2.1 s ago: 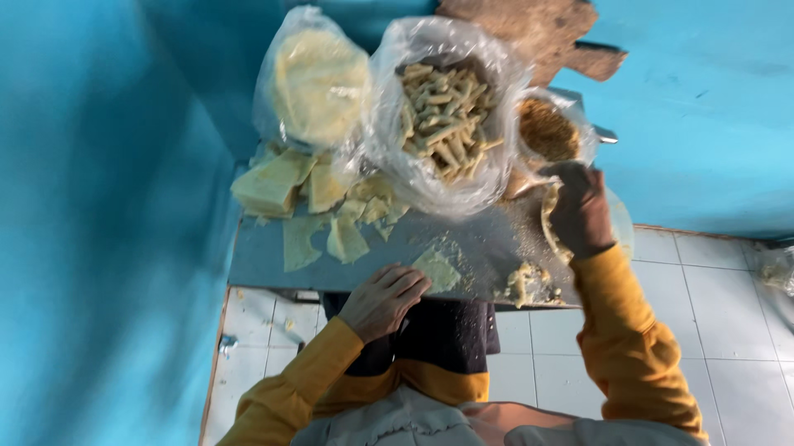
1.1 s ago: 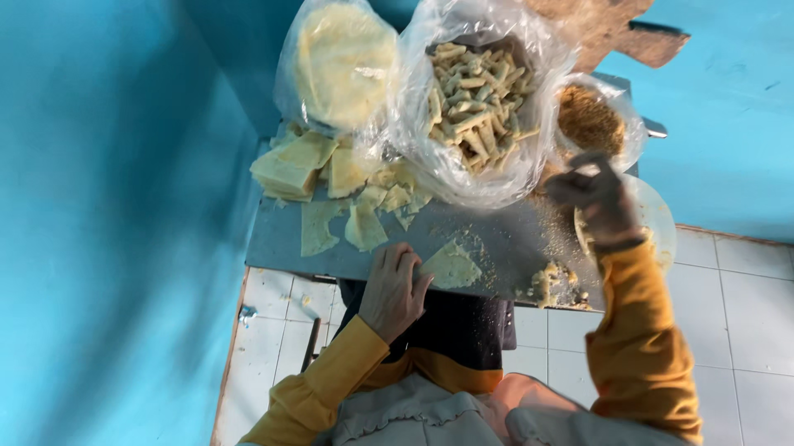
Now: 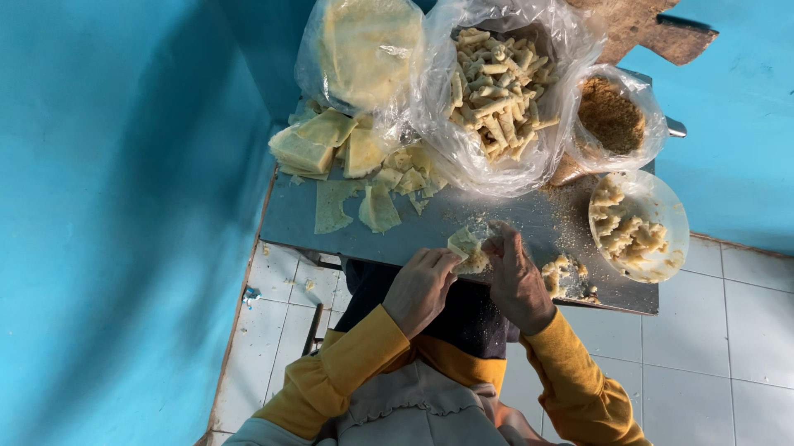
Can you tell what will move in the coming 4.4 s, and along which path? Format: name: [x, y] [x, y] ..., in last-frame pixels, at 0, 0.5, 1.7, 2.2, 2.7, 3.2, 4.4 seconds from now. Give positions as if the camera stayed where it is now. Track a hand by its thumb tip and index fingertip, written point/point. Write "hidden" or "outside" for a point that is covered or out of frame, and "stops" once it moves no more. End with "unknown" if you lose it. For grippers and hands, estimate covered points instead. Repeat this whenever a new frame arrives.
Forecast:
thin pale pastry wrapper: [468, 249] [464, 243] [472, 229] [471, 232] [473, 230] [462, 216] hidden
thin pale pastry wrapper: [378, 209] [378, 209] [378, 209] [378, 209] [378, 209] [387, 208] [475, 249]
left hand: [452, 275]/[458, 258] [447, 264]/[455, 251] [456, 248]/[457, 241] [455, 251]/[453, 244] [454, 259]/[447, 240] [391, 210]/[386, 201] [470, 247]/[472, 240]
right hand: [496, 258]/[496, 226] [469, 260]/[473, 233] [477, 243]/[476, 217] [475, 249]/[477, 225] [489, 256]/[481, 222] [472, 210]/[494, 181] [498, 246]/[514, 212]

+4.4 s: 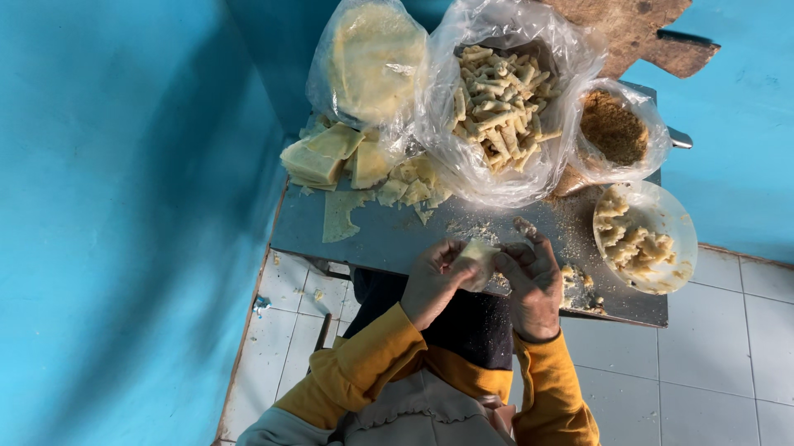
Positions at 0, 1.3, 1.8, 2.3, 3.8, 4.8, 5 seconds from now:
thin pale pastry wrapper: [479, 263] [466, 250] [462, 255] [464, 253] [462, 253] [470, 253] [470, 252]
left hand: [473, 261]/[476, 253] [452, 287]/[454, 266] [449, 289]/[453, 269] [448, 288]/[453, 270] [441, 263]/[430, 252] [452, 271]/[457, 257] [447, 283]/[457, 260]
right hand: [502, 260]/[518, 226] [523, 265]/[486, 233] [494, 249]/[468, 220] [490, 244]/[464, 220] [556, 181]/[574, 155] [492, 256]/[497, 228] [495, 261]/[490, 231]

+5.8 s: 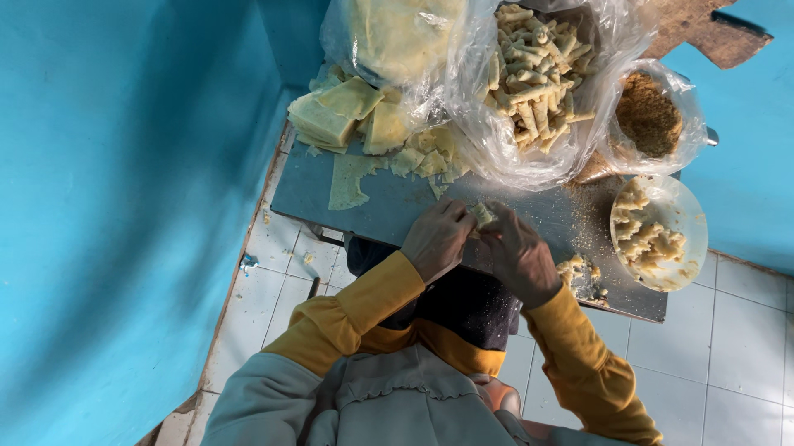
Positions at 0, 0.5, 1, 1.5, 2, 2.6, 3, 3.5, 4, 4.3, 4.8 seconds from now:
stack of cut pastry wrappers: [331, 113] [331, 113] [331, 113] [331, 113] [331, 113] [331, 113] [331, 113] [346, 113] [368, 91] [424, 156] [424, 208]
left hand: [466, 240]/[470, 227] [469, 236]/[474, 221] [470, 229]/[473, 221] [471, 225]/[472, 214] [469, 229]/[468, 216] [428, 196]/[424, 167] [331, 105]/[312, 77] [352, 119]/[324, 102] [360, 100]/[341, 72] [402, 161]/[395, 131] [394, 187]/[402, 191]
right hand: [483, 236]/[489, 202] [485, 236]/[496, 205] [487, 228]/[497, 201] [489, 224]/[495, 200] [491, 220]/[502, 193] [504, 210]/[505, 177] [592, 99]/[625, 67] [555, 170]/[568, 143] [550, 198]/[554, 176] [446, 206]/[476, 157] [415, 244]/[459, 178]

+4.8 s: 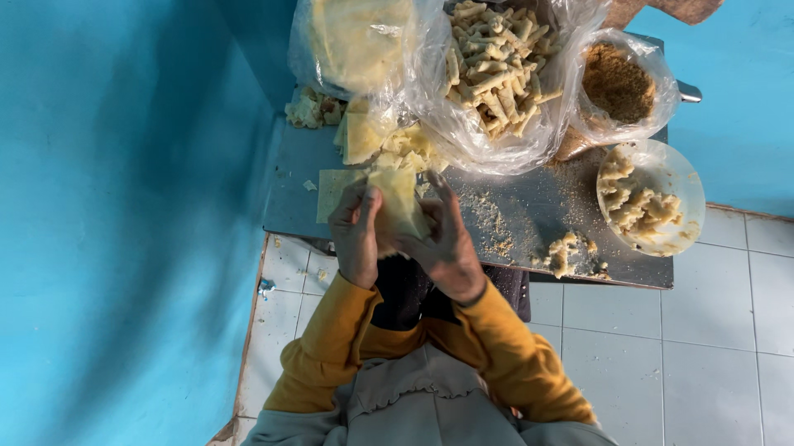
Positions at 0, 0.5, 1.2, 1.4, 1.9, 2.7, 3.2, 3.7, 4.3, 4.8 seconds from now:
stack of cut pastry wrappers: [397, 206] [506, 219] [534, 200] [467, 236] [440, 231] [355, 201] stops
small yellow pastry wrapper: hidden hidden hidden hidden hidden [545, 218] [501, 209] [518, 220] [477, 233] [478, 227]
wedge-shaped yellow pastry sheets: hidden hidden hidden hidden hidden hidden hidden [426, 185] [386, 172] [386, 172]
left hand: [373, 191]/[382, 195] [411, 206]/[418, 199] [427, 208]/[443, 199] [435, 212]/[465, 203] [436, 211]/[434, 191] [487, 228]/[489, 221] [472, 220]/[474, 210] [413, 177]/[410, 172] [455, 256]/[456, 241] [460, 242]/[463, 234]
right hand: [400, 243]/[433, 173] [521, 239]/[530, 186] [562, 213]/[557, 151] [493, 231]/[494, 171] [495, 211]/[507, 159] [573, 211]/[581, 175] [524, 206]/[529, 173] [523, 223]/[548, 178] [526, 251]/[510, 227] [504, 243]/[497, 214]

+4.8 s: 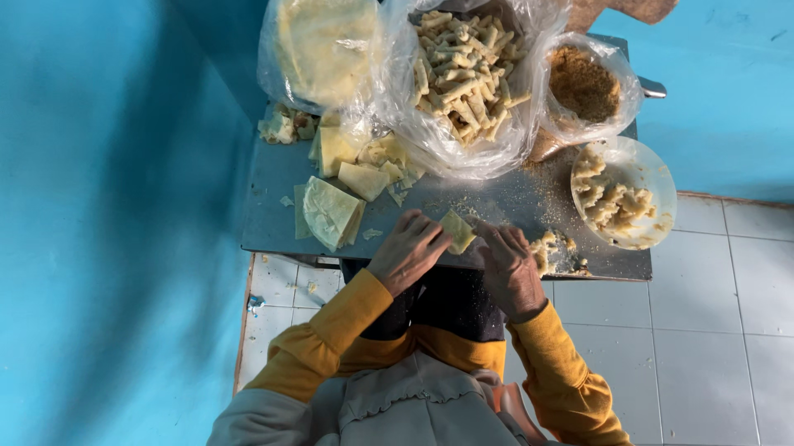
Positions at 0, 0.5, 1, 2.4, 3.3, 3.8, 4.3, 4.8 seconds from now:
small yellow pastry wrapper: [455, 230] [455, 222] [457, 225] [449, 236] [447, 234] [448, 232] [448, 232] [438, 234]
left hand: [439, 246]/[442, 238] [443, 226]/[439, 223] [448, 237]/[447, 229] [428, 257]/[435, 249] [430, 258]/[433, 251] [432, 254]/[435, 245] [432, 253]/[433, 246] [427, 254]/[428, 248]
right hand: [482, 244]/[473, 217] [474, 228]/[476, 206] [483, 229]/[479, 201] [550, 260]/[520, 244] [483, 252]/[459, 235] [569, 92]/[550, 68] [570, 80]/[577, 53] [442, 246]/[441, 230]

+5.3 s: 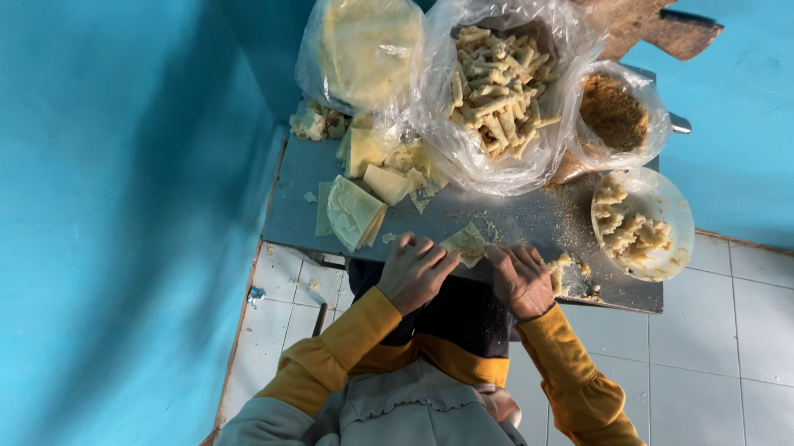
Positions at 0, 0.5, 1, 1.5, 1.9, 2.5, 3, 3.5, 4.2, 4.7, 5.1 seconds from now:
small yellow pastry wrapper: [465, 245] [473, 241] [470, 240] [473, 235] [473, 236] [477, 226] [474, 241] [466, 229] hidden hidden hidden
left hand: [450, 263]/[454, 256] [455, 268]/[466, 251] [456, 260]/[465, 246] [459, 258]/[464, 245] [459, 239]/[459, 236] [461, 247]/[460, 236] [460, 268]/[457, 250] [421, 234]/[422, 200] [334, 208]/[324, 182] [367, 214]/[335, 183] [370, 220]/[349, 197]
right hand: [504, 261]/[489, 245] [494, 258]/[492, 239] [477, 261]/[485, 225] [478, 254]/[483, 228] [478, 241]/[488, 202] [482, 239]/[497, 209] [481, 256]/[484, 227] [485, 227]/[483, 201] [360, 221]/[363, 190] [412, 183]/[408, 162] [393, 185]/[389, 151]

